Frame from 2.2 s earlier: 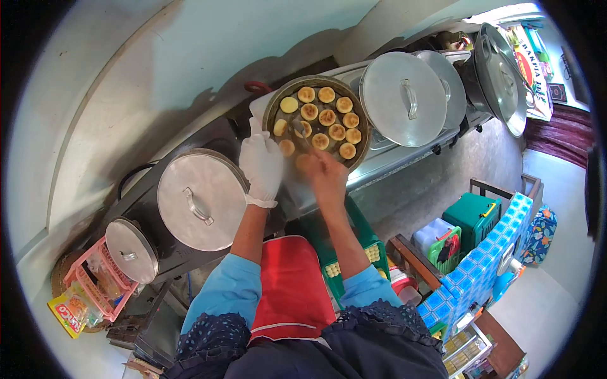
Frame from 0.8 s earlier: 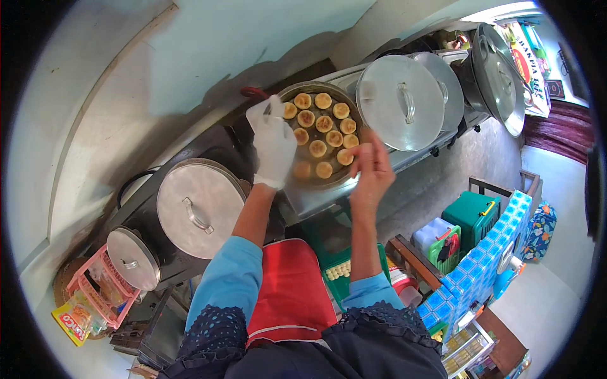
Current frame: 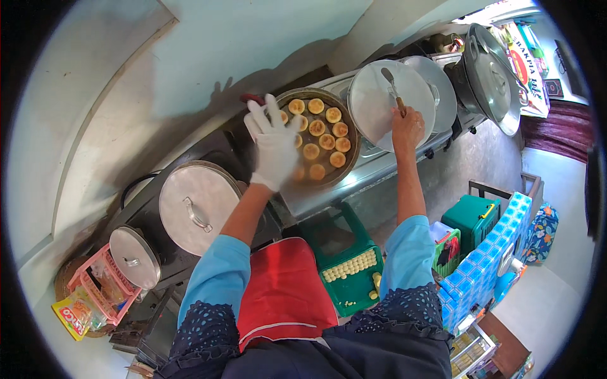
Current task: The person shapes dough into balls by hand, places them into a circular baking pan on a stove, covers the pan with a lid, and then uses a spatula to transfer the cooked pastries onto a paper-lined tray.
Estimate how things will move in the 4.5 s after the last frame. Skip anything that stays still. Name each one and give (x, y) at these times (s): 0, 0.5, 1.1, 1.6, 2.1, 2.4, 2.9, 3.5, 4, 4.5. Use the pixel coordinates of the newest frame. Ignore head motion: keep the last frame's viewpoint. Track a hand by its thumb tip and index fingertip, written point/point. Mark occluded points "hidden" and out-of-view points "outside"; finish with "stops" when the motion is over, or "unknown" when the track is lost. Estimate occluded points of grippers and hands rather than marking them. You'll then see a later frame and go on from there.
small metal spatula with wooden handle: (395, 92) (403, 90) (301, 127) (190, 210) (248, 161) (276, 141) (231, 205) (221, 213) (221, 224) (218, 223)
round aluminium lid with handle: (392, 104) (397, 105) (306, 143) (269, 163) stops
round aluminium lid with handle: (201, 209) (201, 209) (201, 209) (197, 215) (255, 182) (285, 159) (270, 171) stops
small round pastry: hidden hidden hidden hidden (183, 210) (183, 210) (183, 210) (183, 210) (186, 208) (193, 204)
left hand: (289, 139)/(301, 119) (323, 165)/(321, 142) (277, 263)/(257, 243) (236, 295)/(225, 285) (192, 306)/(187, 298) (198, 294)/(195, 286) (198, 223)/(187, 209) (192, 211)/(184, 203) (195, 216)/(183, 205) (196, 218)/(193, 211)
right hand: (393, 110)/(402, 112) (403, 112)/(410, 115) (314, 146)/(321, 143) (209, 213)/(218, 207) (262, 184)/(273, 182) (290, 160)/(303, 159) (235, 213)/(238, 203) (229, 223)/(231, 215) (228, 232)/(229, 222) (223, 229)/(225, 220)

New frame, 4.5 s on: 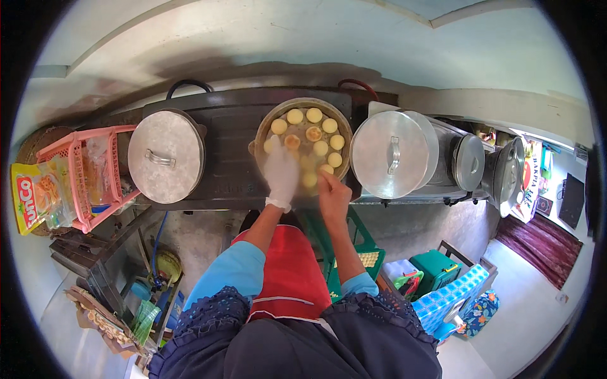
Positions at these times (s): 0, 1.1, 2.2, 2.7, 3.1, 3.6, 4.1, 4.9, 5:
small metal spatula with wooden handle: (316, 169) (334, 184) (351, 150) (339, 151) (335, 138) (324, 139) (306, 146) (294, 168) (298, 168)
left hand: (289, 152)/(286, 145) (304, 166)/(295, 149) (322, 138)/(314, 120) (306, 129)/(304, 123) (305, 124)/(299, 112) (291, 125)/(283, 112) (275, 132)/(271, 121) (267, 157)/(257, 142) (260, 161)/(251, 145)
right hand: (322, 177)/(324, 170) (341, 194)/(342, 188) (352, 159)/(354, 154) (345, 164)/(347, 158) (339, 149)/(341, 143) (325, 151)/(327, 145) (313, 156)/(316, 151) (306, 182)/(308, 176) (309, 182)/(311, 175)

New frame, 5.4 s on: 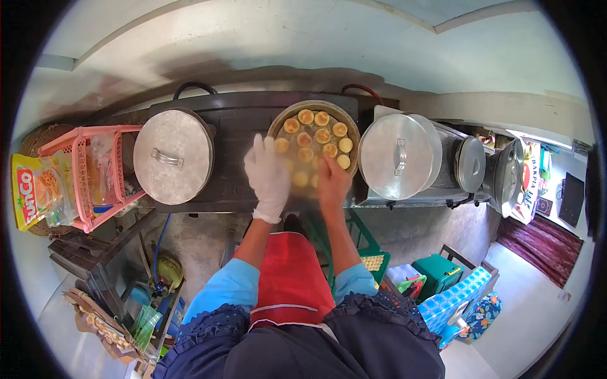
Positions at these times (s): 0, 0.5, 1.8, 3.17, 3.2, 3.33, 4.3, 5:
small metal spatula with wooden handle: (320, 153) (332, 141) (311, 188) (334, 196) (335, 197) (332, 203) (358, 184) (354, 193)
left hand: (276, 160)/(269, 138) (312, 139)/(310, 120) (276, 179)/(278, 161) (309, 188)/(309, 182) (310, 189)/(309, 183) (311, 190)/(311, 185) (330, 177)/(330, 163) (332, 182)/(334, 173)
right hand: (319, 162)/(322, 155) (335, 153)/(336, 147) (316, 198)/(318, 192) (340, 208)/(342, 202) (340, 209)/(342, 203) (340, 216)/(342, 210) (357, 200)/(360, 194) (355, 210)/(359, 201)

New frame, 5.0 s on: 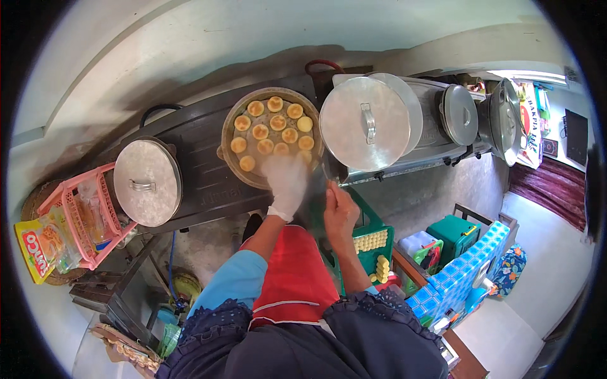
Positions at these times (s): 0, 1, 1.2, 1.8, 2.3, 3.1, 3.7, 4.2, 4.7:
small metal spatula with wooden handle: (324, 173) (325, 160) (325, 159) (322, 149) (314, 142) (287, 149) (296, 156) (286, 179) (303, 176)
left hand: (302, 168)/(300, 157) (301, 153)/(298, 141) (303, 153)/(299, 142) (294, 142)/(292, 125) (235, 215)/(230, 197) (217, 262)/(210, 250) (219, 261)/(211, 251) stops
right hand: (330, 191)/(332, 181) (328, 175)/(331, 166) (328, 174)/(332, 163) (323, 165)/(326, 157) (316, 157)/(318, 147) (293, 156)/(294, 149) (304, 164)/(306, 159) (297, 182)/(296, 176) (312, 187)/(311, 178)

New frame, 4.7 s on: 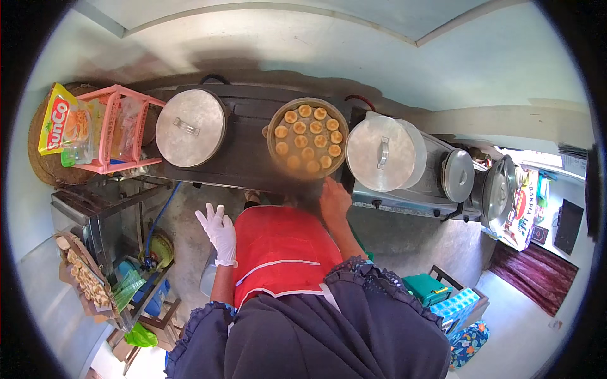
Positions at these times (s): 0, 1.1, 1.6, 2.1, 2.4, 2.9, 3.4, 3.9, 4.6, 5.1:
small metal spatula with wooden handle: (322, 174) (314, 173) (336, 169) (341, 155) (339, 142) (342, 140) (343, 151) (387, 146) (319, 133) (404, 149)
round aluminium lid with handle: (380, 153) (380, 153) (380, 153) (380, 153) (380, 153) (380, 153) (380, 153) (382, 152) (324, 138) (394, 153)
left hand: (225, 219)/(222, 207) (224, 219)/(221, 208) (224, 218)/(222, 207) (223, 218)/(221, 207) (224, 217)/(221, 207) (222, 218)/(219, 208) (223, 219)/(220, 207) (223, 219)/(220, 208) (225, 220)/(222, 210) (305, 173)/(302, 159)
right hand: (324, 186)/(327, 178) (322, 180)/(323, 173) (336, 179)/(338, 171) (342, 166)/(344, 159) (342, 154)/(343, 147) (345, 153)/(346, 149) (351, 158)/(350, 152) (385, 158)/(392, 162) (328, 143)/(335, 144) (395, 160)/(400, 167)

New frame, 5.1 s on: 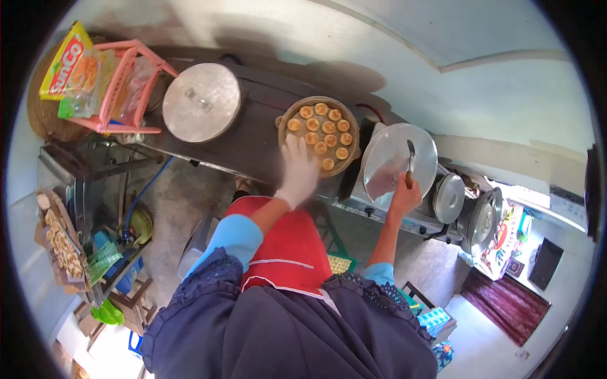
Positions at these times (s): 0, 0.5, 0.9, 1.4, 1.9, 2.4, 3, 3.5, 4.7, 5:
small metal spatula with wooden handle: (410, 164) (404, 205) (398, 196) (393, 189) (388, 187) (382, 183) (314, 131) (329, 130) (190, 104) (358, 129)
round aluminium lid with handle: (399, 167) (394, 205) (389, 197) (383, 189) (378, 187) (375, 183) (318, 137) (317, 135) (296, 115) (296, 115)
round aluminium lid with handle: (201, 102) (201, 102) (201, 102) (201, 102) (201, 102) (201, 102) (201, 102) (201, 102) (203, 104) (350, 133)
left hand: (311, 170)/(311, 156) (328, 166)/(323, 159) (315, 158)/(318, 143) (309, 152)/(311, 137) (317, 160)/(319, 146) (317, 160)/(322, 144) (217, 211)/(206, 198) (172, 189)/(167, 175) (166, 187)/(159, 177) (174, 182)/(171, 175)
right hand: (400, 173)/(403, 181) (396, 213)/(398, 218) (390, 205)/(392, 209) (386, 197)/(389, 202) (381, 196)/(385, 200) (375, 192)/(380, 196) (320, 142)/(328, 145) (329, 145)/(336, 146) (210, 111)/(213, 109) (351, 148)/(357, 146)

